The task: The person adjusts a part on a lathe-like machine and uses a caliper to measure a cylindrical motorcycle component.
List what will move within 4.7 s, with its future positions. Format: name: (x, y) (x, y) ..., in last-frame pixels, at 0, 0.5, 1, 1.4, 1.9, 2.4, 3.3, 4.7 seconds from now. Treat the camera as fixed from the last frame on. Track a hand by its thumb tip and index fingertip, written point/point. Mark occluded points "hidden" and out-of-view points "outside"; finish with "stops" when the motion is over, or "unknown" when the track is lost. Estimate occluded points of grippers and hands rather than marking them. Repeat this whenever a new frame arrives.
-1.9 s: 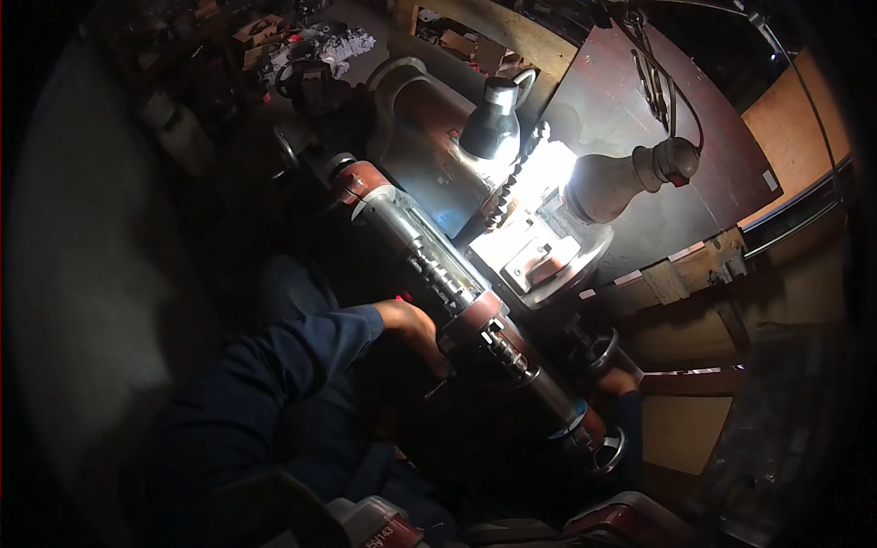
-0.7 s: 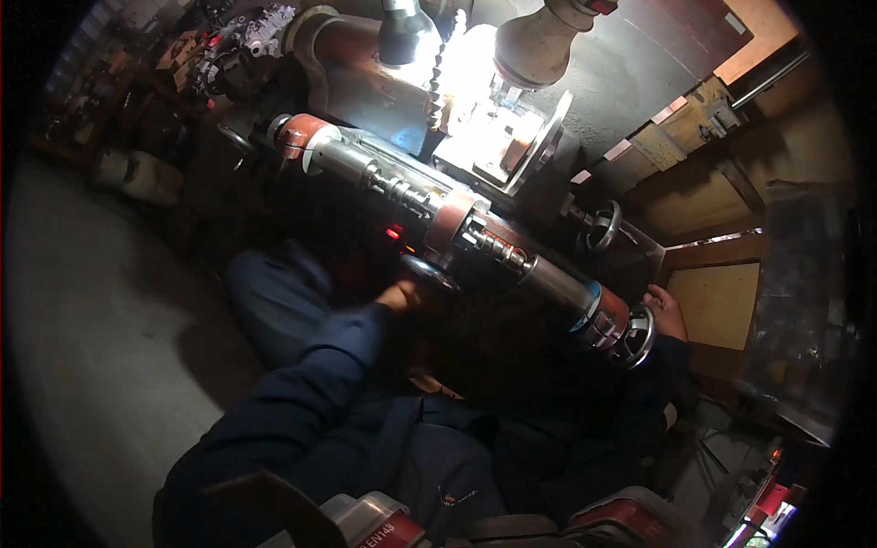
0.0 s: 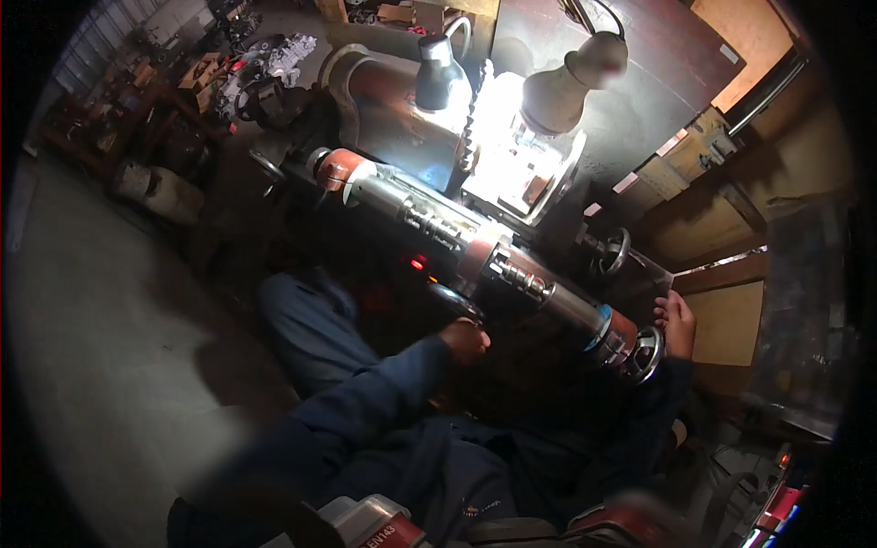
red and steel camshaft holding fixture: (478, 252) (480, 251) (497, 230) (509, 214) (491, 209) (511, 220) (507, 219) (496, 219)
left hand: (465, 324)/(475, 329) (360, 215)/(360, 202) (379, 127)/(374, 131) (403, 113)/(396, 113) (361, 107)/(351, 101) (401, 208)/(395, 211) (374, 113)/(375, 104) (391, 112)/(385, 100)
right hand: (673, 295)/(665, 292) (646, 353)/(656, 315) (662, 336)/(667, 290) (702, 295)/(688, 263) (690, 293)/(675, 267) (686, 296)/(671, 274) (690, 292)/(666, 269) (700, 281)/(685, 265)

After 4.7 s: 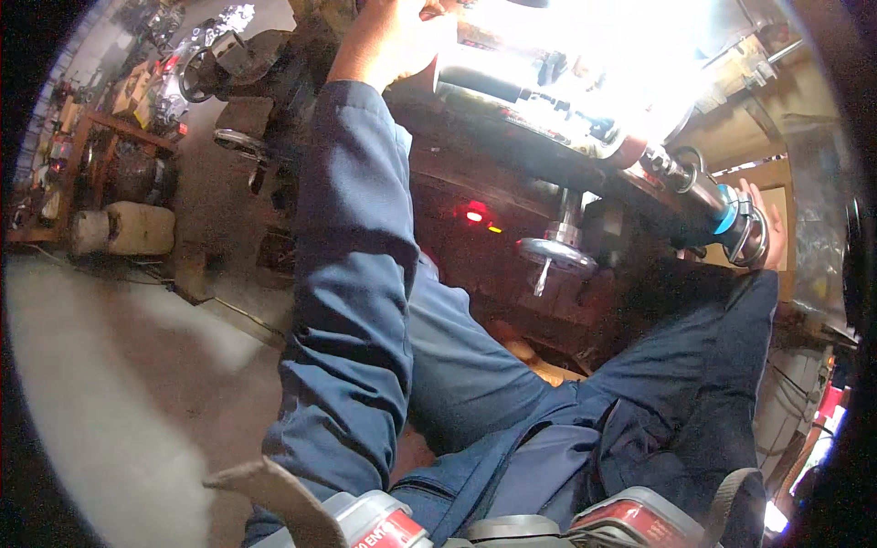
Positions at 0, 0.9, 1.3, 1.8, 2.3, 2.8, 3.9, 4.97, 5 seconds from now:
red and steel camshaft holding fixture: (626, 148) (633, 154) (632, 152) (630, 151) (632, 150) (608, 149) (604, 138) (633, 133) (644, 135)
left hand: (453, 13)/(430, 4) (459, 13)/(434, 3) outside outside/(382, 10) outside (440, 17)/outside (416, 27)/(401, 4) outside outside
right hand: (767, 201)/(745, 184) (771, 197)/(744, 177) (769, 199)/(741, 178) (772, 208)/(744, 187) (773, 216)/(743, 195) (752, 174)/(726, 168) (705, 183)/(691, 180) (793, 204)/(791, 194) (801, 216)/(799, 204)

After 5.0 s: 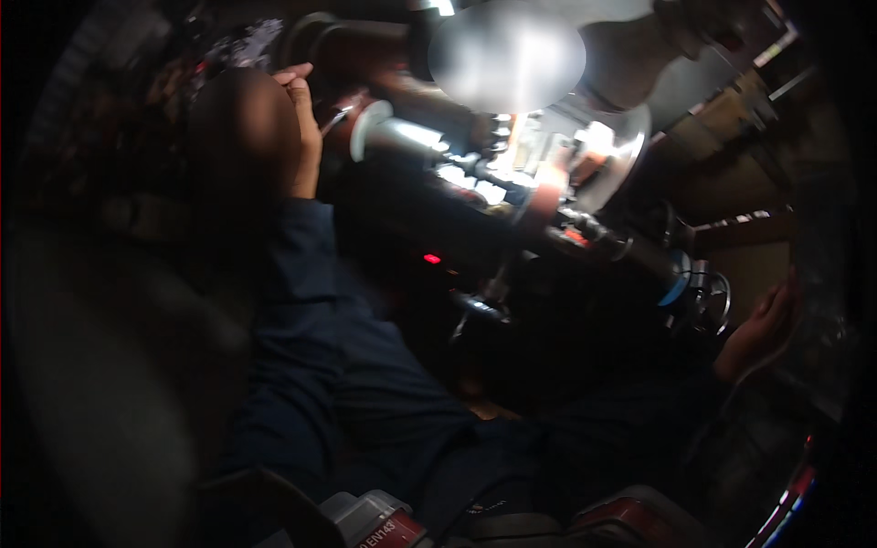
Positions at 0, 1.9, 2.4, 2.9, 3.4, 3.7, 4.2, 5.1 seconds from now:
red and steel camshaft holding fixture: (541, 205) (515, 191) (473, 140) (449, 155) (490, 233) (502, 239) (517, 255) (517, 255)
white cloth rag: hidden hidden (665, 490) (665, 490) (690, 511) (763, 417) (558, 264) (623, 159)
large metal disc wheel: (619, 162) (619, 162) (619, 162) (619, 162) (619, 162) (619, 162) (619, 162) (631, 137)
left hand: (301, 79)/(296, 77) (323, 169)/(323, 176) (339, 63)/(338, 60) (303, 82)/(308, 73) (308, 130)/(316, 113) (320, 141)/(316, 125) (321, 214)/(306, 207) (628, 178)/(619, 168)
right hand: (780, 285)/(782, 267) (367, 311)/(361, 312) (646, 414)/(673, 396) (658, 478)/(656, 488) (686, 493)/(684, 501) (743, 418)/(762, 411) (551, 272)/(553, 263) (661, 162)/(657, 137)

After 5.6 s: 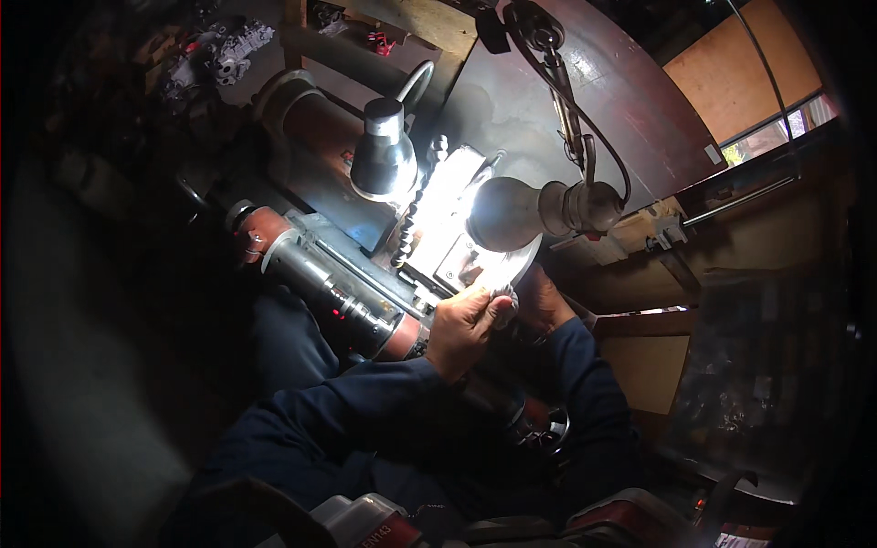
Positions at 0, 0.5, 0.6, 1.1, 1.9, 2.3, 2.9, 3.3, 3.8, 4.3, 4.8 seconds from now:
white cloth rag: (503, 296) (511, 294) (511, 293) (509, 288) (508, 286) (505, 286) (507, 287) (515, 286) (517, 292) (563, 332) (615, 362)
large metal disc wheel: (518, 266) (516, 269) (515, 269) (517, 268) (514, 266) (510, 268) (509, 271) (511, 272) (508, 269) (497, 255) (497, 255)
left hand: (507, 299)/(502, 292) (506, 298)/(503, 300) (507, 299)/(504, 298) (507, 297)/(504, 298) (507, 298)/(504, 301) (505, 303)/(500, 300) (505, 303)/(500, 302) (507, 299)/(506, 305) (506, 300)/(503, 308) (532, 309)/(547, 289) (602, 342)/(611, 331)
right hand: (532, 253)/(500, 255) (512, 266)/(489, 261) (504, 276)/(489, 266) (514, 263)/(486, 267) (508, 270)/(502, 253) (506, 278)/(502, 264) (503, 270)/(499, 250) (507, 272)/(495, 265) (513, 258)/(487, 259) (671, 345)/(688, 308) (680, 504)/(733, 465)

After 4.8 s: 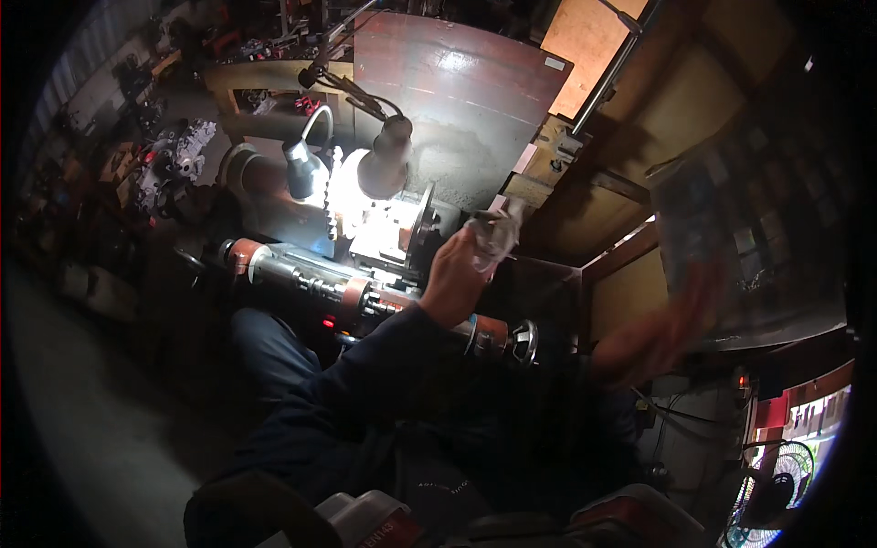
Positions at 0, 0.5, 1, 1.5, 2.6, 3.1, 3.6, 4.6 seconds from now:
white cloth rag: (496, 233) (500, 237) (417, 214) (451, 173) (436, 186) (468, 177) (435, 187) (431, 181)
large metal disc wheel: (421, 223) (421, 223) (427, 208) (440, 217) (426, 219) (452, 211) (419, 219) (416, 219)
left hand: (495, 232)/(508, 225) (456, 254)/(489, 252) (416, 259)/(411, 252) (425, 260)/(421, 254) (426, 251)/(411, 245) (421, 258)/(414, 253) (423, 255)/(410, 251) (417, 251)/(405, 247)
right hand: (630, 325)/(670, 262) (496, 243)/(494, 222) (411, 252)/(407, 241) (458, 174)/(453, 169) (439, 184)/(434, 178) (451, 176)/(445, 183) (446, 175)/(440, 181) (424, 186)/(420, 173)

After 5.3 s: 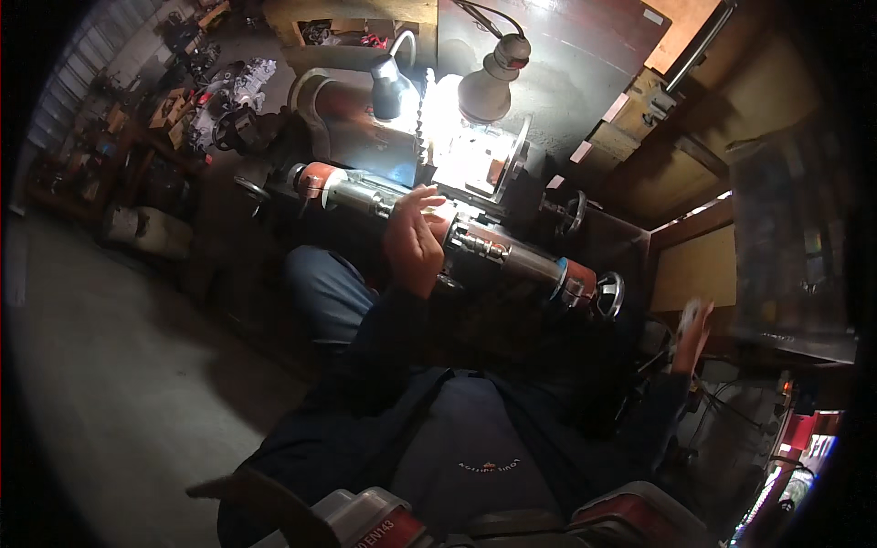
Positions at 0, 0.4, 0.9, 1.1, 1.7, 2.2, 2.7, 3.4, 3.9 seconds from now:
red and steel camshaft holding fixture: (441, 223) (441, 223) (438, 230) (435, 231) (447, 209) (453, 204) (454, 204) (465, 191) (465, 192)
white cloth rag: (689, 323) hidden hidden hidden hidden hidden hidden (649, 420) (649, 420)
left hand: (423, 204)/(429, 189) (517, 277)/(490, 250) (377, 227)/(368, 206) (317, 180)/(308, 165) (334, 137)/(330, 139) (344, 129)/(341, 114) (344, 129)/(339, 116) (377, 196)/(372, 185) (427, 274)/(424, 254)
right hand: (701, 301)/(695, 297) (651, 376)/(669, 374) (600, 315)/(618, 299) (608, 298)/(619, 292) (622, 262)/(629, 257) (626, 262)/(639, 255) (624, 261)/(638, 251) (603, 259)/(634, 244) (599, 263)/(635, 245)

